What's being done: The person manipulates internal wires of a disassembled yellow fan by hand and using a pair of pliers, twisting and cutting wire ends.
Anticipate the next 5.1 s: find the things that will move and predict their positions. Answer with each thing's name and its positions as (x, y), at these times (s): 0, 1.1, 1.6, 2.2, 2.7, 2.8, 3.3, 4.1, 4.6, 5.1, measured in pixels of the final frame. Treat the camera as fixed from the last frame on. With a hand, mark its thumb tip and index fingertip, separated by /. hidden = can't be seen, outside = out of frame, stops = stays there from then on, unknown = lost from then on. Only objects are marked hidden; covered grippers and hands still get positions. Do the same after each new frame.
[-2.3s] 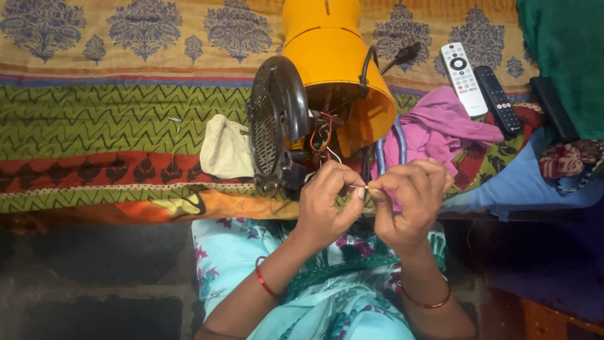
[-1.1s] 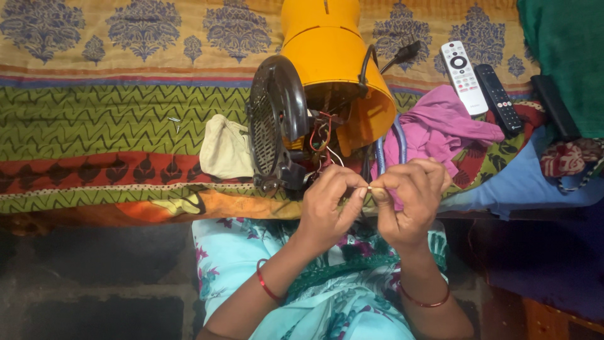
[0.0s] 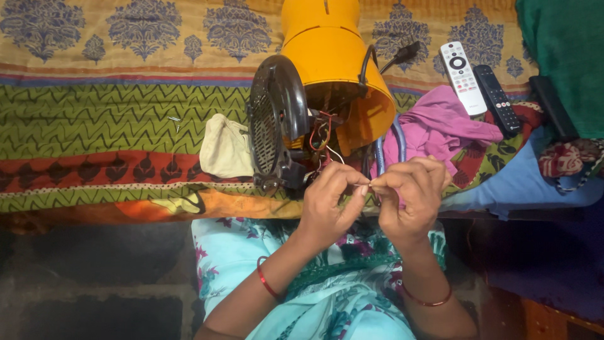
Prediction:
cream wire sleeve: (378, 187) (380, 188) (379, 188) (381, 188) (381, 189) (381, 189) (380, 191) (385, 194) (391, 194) (397, 190)
left hand: (364, 188)/(362, 181) (366, 190)/(362, 184) (364, 191)/(360, 184) (363, 189)/(361, 181) (362, 188)/(360, 186) (362, 188)/(360, 186) (361, 189)/(359, 188) (363, 185)/(364, 187) (356, 180)/(359, 180) (360, 185)/(360, 162)
right hand: (371, 179)/(376, 182) (373, 184)/(380, 180) (379, 185)/(378, 183) (373, 184)/(379, 180) (369, 186)/(379, 181) (369, 186)/(378, 181) (372, 186)/(378, 184) (376, 191)/(380, 188) (383, 192)/(381, 188) (387, 186)/(381, 185)

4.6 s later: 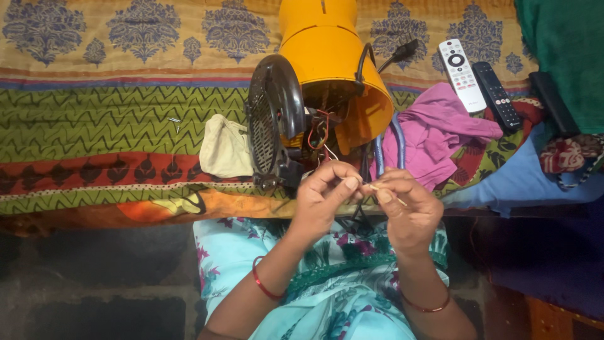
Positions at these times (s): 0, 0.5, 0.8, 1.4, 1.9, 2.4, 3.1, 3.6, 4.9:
blue-handled pliers: (389, 137) (389, 137) (389, 137) (389, 137) (389, 134) (391, 130) (436, 157) (373, 227) (362, 227)
white fan wire: (340, 164) (340, 171) (342, 170) (326, 175) (326, 177) (320, 174) (322, 177) stops
cream wire sleeve: (387, 194) (393, 189) (393, 204) (354, 216) (334, 227) (325, 226) (320, 231) (319, 235) (316, 239)
left hand: (353, 180)/(356, 180) (356, 184)/(356, 162) (350, 197)/(349, 183) (341, 199)/(343, 196) (331, 209)/(335, 198) (322, 206)/(325, 193) (322, 207)/(327, 197) (322, 212)/(327, 200) (320, 213)/(323, 208)
right hand: (379, 192)/(377, 188) (383, 186)/(378, 185) (382, 193)/(385, 199) (399, 172)/(402, 167) (374, 157)/(390, 126) (388, 138)/(400, 132) (419, 204)/(420, 181) (382, 256)/(362, 239) (373, 245)/(359, 241)

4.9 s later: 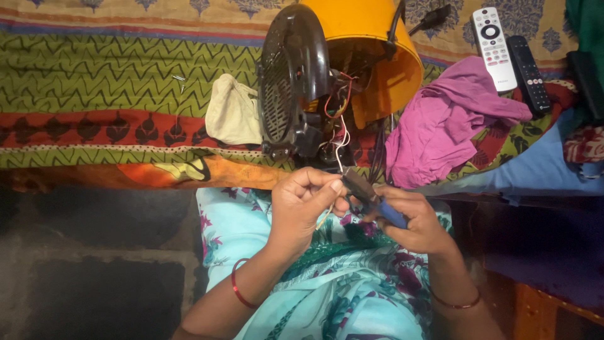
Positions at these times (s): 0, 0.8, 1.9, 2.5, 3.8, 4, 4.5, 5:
blue-handled pliers: (376, 202) (371, 201) (364, 201) stops
cream wire sleeve: (327, 212) (320, 204) (303, 193) (301, 195) (301, 197) (301, 196) (307, 193) hidden
left hand: (334, 184)/(337, 180) (332, 184)/(334, 179) (318, 180)/(320, 180) (317, 182)/(318, 183) (321, 182)/(321, 182) (318, 181)/(320, 180) (321, 185)/(326, 177) (325, 190)/(324, 187)
right hand: (384, 222)/(370, 217) (389, 220)/(369, 213) (377, 221)/(360, 213) (375, 223)/(359, 211) (370, 237)/(357, 230) (373, 235)/(356, 223) (373, 231)/(357, 220) (378, 226)/(357, 215)

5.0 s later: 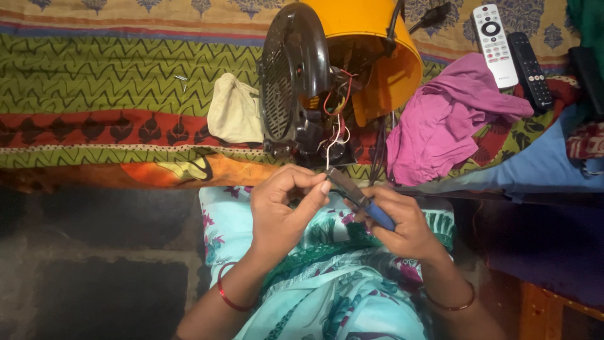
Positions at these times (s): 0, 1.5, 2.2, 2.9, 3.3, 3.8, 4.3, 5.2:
white fan wire: (331, 144) (340, 143) (340, 142) (337, 144) (336, 144) (337, 144) (336, 144) (345, 142)
cream wire sleeve: hidden hidden hidden (310, 198) (299, 212) (302, 214) (300, 214) (305, 212)
right hand: (379, 223)/(357, 212) (375, 224)/(367, 221) (379, 224)/(364, 218) (378, 227)/(363, 218) (380, 222)/(366, 218) (378, 222)/(367, 218) (378, 223)/(362, 218) (377, 223)/(369, 220)

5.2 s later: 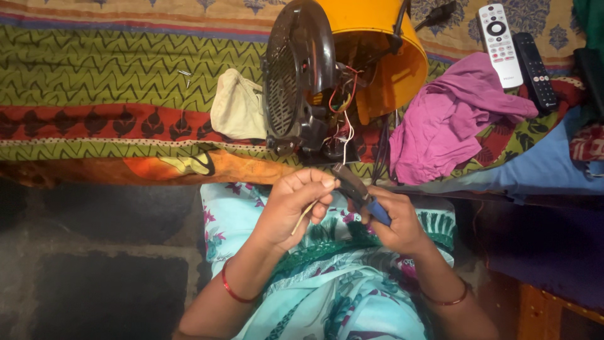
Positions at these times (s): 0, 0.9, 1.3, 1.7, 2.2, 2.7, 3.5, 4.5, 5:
blue-handled pliers: (366, 198) (368, 199) (367, 199) (379, 205) (471, 132) (450, 132) stops
cream wire sleeve: (307, 210) (315, 201) (318, 203) (311, 202) (315, 206) (335, 208) (337, 203) (353, 190) (381, 187)
left hand: (325, 182)/(331, 185) (328, 181)/(331, 182) (332, 182)/(335, 183) (326, 180)/(328, 179) (331, 179)/(336, 172) (346, 179)/(356, 175) (353, 176)/(361, 170) (352, 164)/(358, 162) (344, 163)/(353, 154)
right hand: (378, 222)/(370, 219) (375, 223)/(364, 217) (372, 219)/(370, 219) (382, 231)/(371, 221) (442, 158)/(452, 139) (395, 175)/(400, 156) (376, 180)/(371, 166) (342, 200)/(346, 194) (386, 195)/(387, 184)

